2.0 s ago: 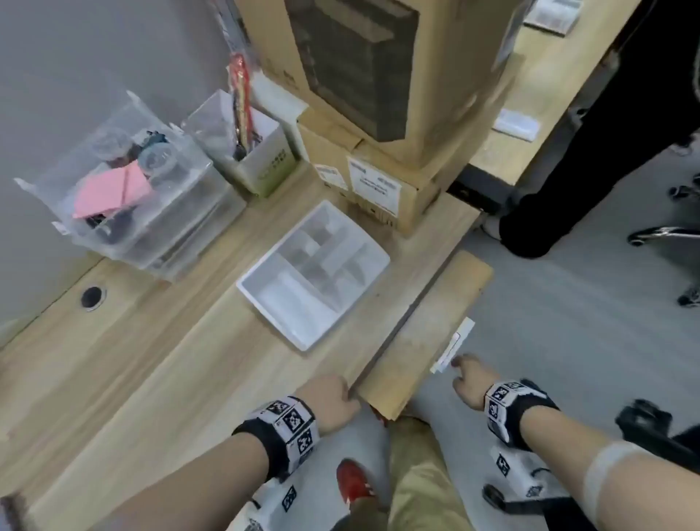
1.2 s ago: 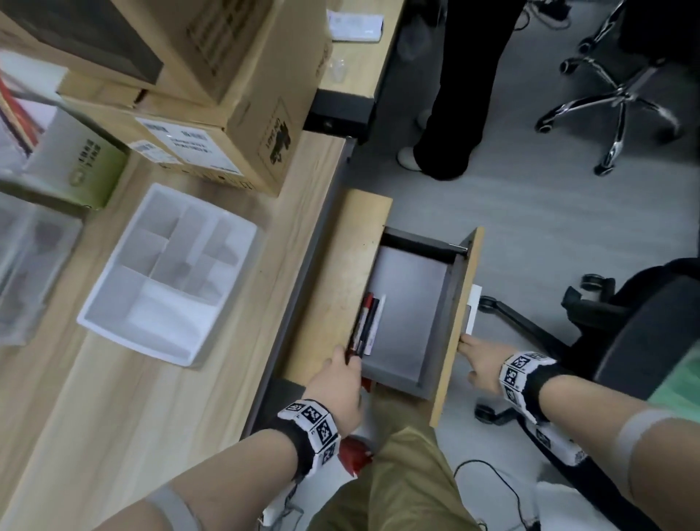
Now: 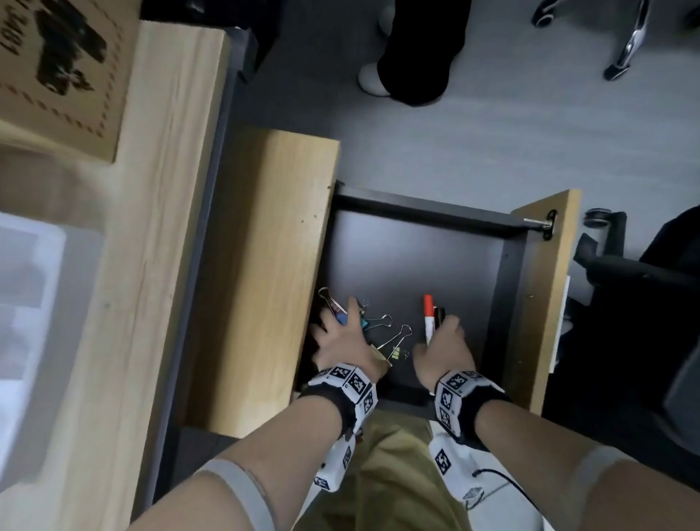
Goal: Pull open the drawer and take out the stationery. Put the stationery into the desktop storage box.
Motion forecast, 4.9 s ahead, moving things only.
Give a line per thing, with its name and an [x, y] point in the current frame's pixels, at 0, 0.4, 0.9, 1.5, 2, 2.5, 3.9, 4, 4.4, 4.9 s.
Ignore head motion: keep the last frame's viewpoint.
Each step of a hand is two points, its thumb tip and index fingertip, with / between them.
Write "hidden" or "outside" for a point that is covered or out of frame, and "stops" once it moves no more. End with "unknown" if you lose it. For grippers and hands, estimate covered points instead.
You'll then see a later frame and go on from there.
white marker with red cap: [429, 320] [404, 327] [414, 320] [433, 327] [444, 309] outside outside stops
white pen: hidden hidden [407, 333] [423, 337] [431, 326] outside outside stops
black marker: [440, 317] [413, 324] hidden hidden hidden hidden outside stops
large teal binder clip: [364, 322] [378, 332] [379, 342] [355, 343] [363, 360] outside outside stops
large blue binder clip: [340, 316] [354, 319] [352, 320] [340, 329] [328, 339] outside outside stops
large yellow binder clip: [380, 357] [386, 361] [394, 365] [395, 368] [420, 367] hidden outside stops
bunch of small colorful clips: [396, 353] [396, 353] [396, 353] [396, 353] [396, 353] [396, 353] [396, 353] [396, 353] [396, 353] [361, 384]
left hand: [386, 364]/[354, 298] [376, 358]/[374, 326] [378, 357]/[377, 335] [364, 358]/[359, 344] [369, 387]/[369, 367] outside outside [358, 493]/[346, 479] [377, 372]/[331, 340] [358, 371]/[360, 360]
right hand: [423, 347]/[439, 333] [400, 354]/[407, 331] [405, 355]/[411, 331] [389, 355]/[426, 356] [408, 346]/[431, 349] outside [328, 463]/[314, 430] [424, 391]/[432, 361] [389, 388]/[396, 300] [386, 371]/[377, 364]

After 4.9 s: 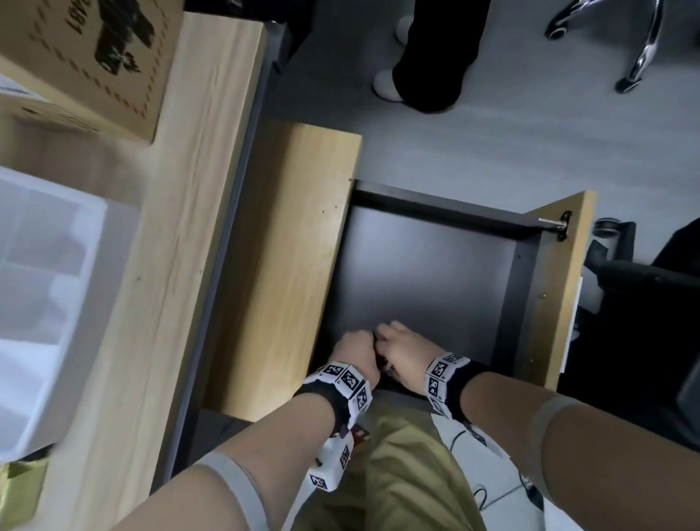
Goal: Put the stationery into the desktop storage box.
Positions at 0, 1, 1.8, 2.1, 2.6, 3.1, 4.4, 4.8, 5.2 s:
bunch of small colorful clips: [383, 361] [410, 303] [63, 330] [136, 280] [62, 292] [25, 312] stops
left hand: [367, 365]/[370, 354] [367, 344]/[372, 367] outside outside outside outside outside outside outside
right hand: [395, 366]/[387, 358] [397, 329]/[391, 311] outside [22, 329]/[17, 339] outside outside outside outside outside

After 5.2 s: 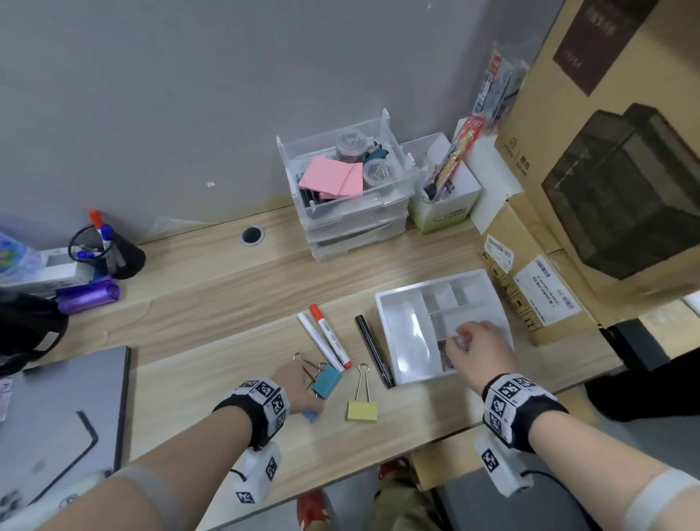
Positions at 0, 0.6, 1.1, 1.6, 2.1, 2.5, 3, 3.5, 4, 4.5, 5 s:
black marker: [374, 350] [374, 350] [374, 350] [374, 350] [374, 350] [374, 350] [374, 350] [374, 350] [374, 350] [374, 350] [353, 331]
large teal binder clip: [326, 381] [326, 381] [322, 375] [301, 353] [320, 367] [485, 315] [485, 310] [486, 315] [487, 321] stops
large blue binder clip: [311, 415] hidden hidden [267, 397] [275, 374] [430, 332] [456, 321] [447, 326] [450, 331] stops
large yellow binder clip: [362, 409] [352, 376] hidden hidden hidden hidden hidden [470, 321] [458, 337] [461, 339] [463, 340]
left hand: [321, 406]/[310, 387] [347, 381]/[299, 372] [303, 404]/[298, 398] [263, 431]/[258, 420] [295, 379]/[275, 382] [444, 319]/[421, 321] [453, 310]/[445, 314] [439, 312]/[437, 318] [431, 311]/[443, 308] [332, 316]/[332, 307] [321, 339]/[315, 300]
right hand: [453, 342]/[456, 338] [342, 414]/[349, 387] [335, 384]/[338, 373] [322, 383]/[309, 352] [308, 375]/[313, 330] [467, 316]/[495, 283] [474, 306]/[492, 289] [471, 296]/[468, 289] [469, 330]/[459, 306] [442, 323]/[447, 323] [331, 377]/[359, 335]

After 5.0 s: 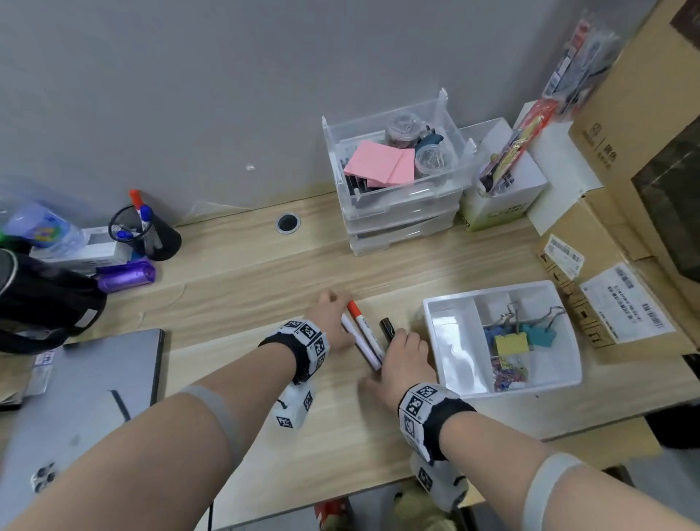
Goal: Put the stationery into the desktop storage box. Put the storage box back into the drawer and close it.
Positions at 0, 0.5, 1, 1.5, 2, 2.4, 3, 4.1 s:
white divided storage box: [502, 338] [502, 338] [502, 338] [507, 341] [505, 351] [516, 384] outside outside
white marker with red cap: [365, 330] [366, 342] [448, 297] [454, 323] [478, 372] stops
white pen: [361, 342] [359, 347] [433, 296] [440, 342] [445, 383] stops
black marker: [388, 331] [408, 330] [427, 330] [446, 329] [464, 377] stops
left hand: [355, 337]/[350, 295] [362, 355]/[367, 327] [363, 334]/[369, 326] [422, 329]/[416, 303] [438, 316]/[428, 315] [439, 352]/[436, 366] outside/[558, 528] outside
right hand: [364, 379]/[396, 336] [373, 368]/[379, 342] [431, 312]/[449, 283] [449, 342]/[464, 310] [516, 382]/[520, 402] [557, 409]/[555, 434] outside outside

